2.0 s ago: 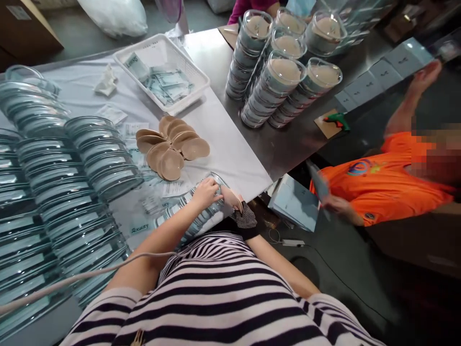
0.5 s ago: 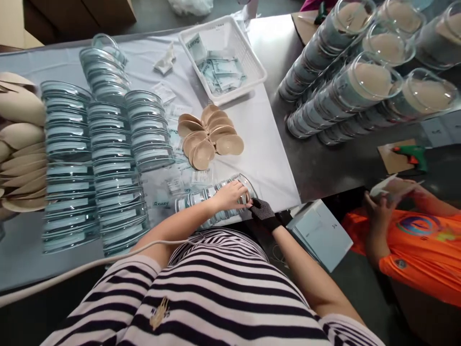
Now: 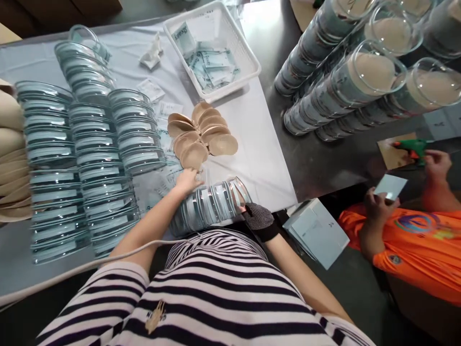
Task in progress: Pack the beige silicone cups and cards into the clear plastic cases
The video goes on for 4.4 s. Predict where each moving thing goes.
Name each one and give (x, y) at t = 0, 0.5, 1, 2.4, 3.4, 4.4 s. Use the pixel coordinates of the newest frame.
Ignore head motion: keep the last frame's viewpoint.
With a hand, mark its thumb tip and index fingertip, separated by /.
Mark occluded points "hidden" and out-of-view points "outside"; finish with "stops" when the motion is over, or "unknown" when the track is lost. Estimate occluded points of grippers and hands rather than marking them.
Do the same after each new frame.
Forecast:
pair of beige silicone cups: (193, 156) (193, 156) (194, 147) (203, 191) (233, 211) (224, 198)
white printed card: (196, 179) (211, 177) (232, 171) hidden hidden hidden
left hand: (203, 179)/(201, 172) (210, 181)/(212, 180) (210, 140)/(206, 136) unknown
right hand: (240, 206)/(242, 210) (220, 179)/(221, 166) (239, 168)/(238, 161) (205, 206)/(212, 180) (234, 219)/(238, 208) (231, 213)/(228, 213)

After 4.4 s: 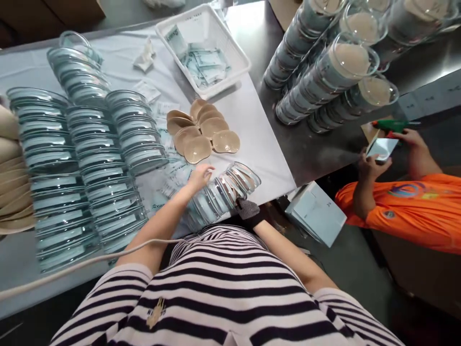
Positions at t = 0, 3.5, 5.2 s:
row of clear plastic cases: (222, 195) (228, 203) (221, 197)
pair of beige silicone cups: (225, 142) (230, 213) hidden
left hand: (214, 179)/(217, 174) (225, 222)/(220, 214) (184, 183)/(185, 170)

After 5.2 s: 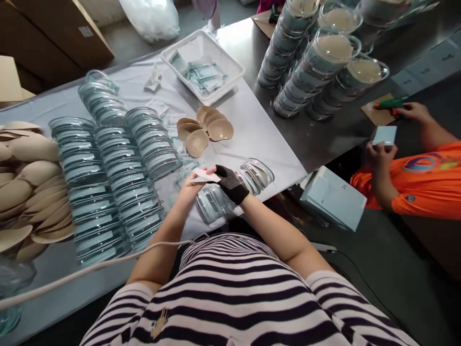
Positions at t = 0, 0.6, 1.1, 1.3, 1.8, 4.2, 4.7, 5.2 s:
row of clear plastic cases: (234, 191) (234, 191) (234, 191) (234, 191) (234, 191) (246, 191) (248, 187) (246, 183)
pair of beige silicone cups: (220, 130) (220, 130) (220, 130) (222, 127) (237, 137) (243, 209) hidden hidden
white printed card: (205, 176) (214, 171) (234, 165) (248, 163) (237, 140) hidden hidden hidden
left hand: (202, 176)/(200, 167) (215, 171)/(213, 168) (223, 150)/(221, 151) (222, 130)/(220, 119) (232, 129)/(229, 130) (239, 217)/(237, 210) (226, 192)/(228, 188) (191, 174)/(192, 179)
right hand: (211, 174)/(207, 173) (220, 174)/(216, 160) (243, 163)/(240, 163) (255, 159)/(252, 160) (244, 134)/(245, 136) (247, 217)/(247, 215) (236, 208)/(240, 213) (231, 190)/(231, 181)

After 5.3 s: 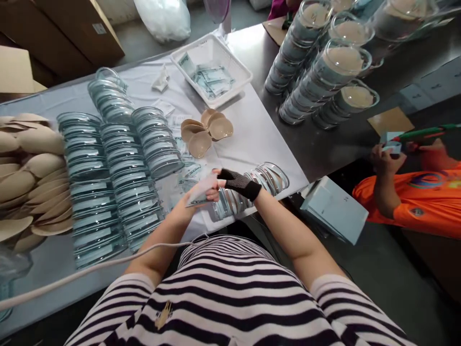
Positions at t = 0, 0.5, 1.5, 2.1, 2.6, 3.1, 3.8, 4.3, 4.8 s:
row of clear plastic cases: (249, 192) (249, 192) (249, 192) (249, 192) (247, 197) (249, 193) (250, 193) (245, 198) (238, 203)
pair of beige silicone cups: (200, 144) (200, 144) (238, 148) (212, 196) (249, 212) (238, 221) hidden hidden hidden
white printed card: (202, 190) (220, 192) (240, 154) hidden hidden hidden hidden hidden hidden
left hand: (207, 177)/(206, 185) (222, 187)/(220, 186) (237, 144)/(238, 138) (200, 179)/(220, 173) (223, 210)/(222, 209) (232, 224)/(226, 216) (224, 222)/(231, 210) (236, 231)/(242, 217) (239, 164)/(239, 165)
right hand: (223, 188)/(218, 176) (227, 181)/(224, 184) (245, 141)/(245, 140) (216, 215)/(212, 197) (249, 215)/(248, 210) (243, 230)/(242, 219) (230, 222)/(230, 220) (252, 165)/(257, 159) (247, 176)/(245, 176)

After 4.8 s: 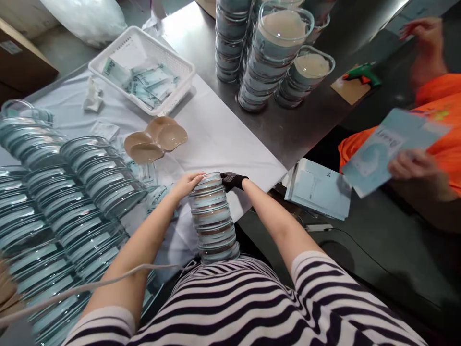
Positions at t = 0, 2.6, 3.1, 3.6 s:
left hand: (203, 176)/(206, 175) (208, 188)/(204, 170) stops
right hand: (219, 184)/(217, 183) (220, 195)/(221, 195) (226, 210)/(228, 213) (209, 206)/(212, 207)

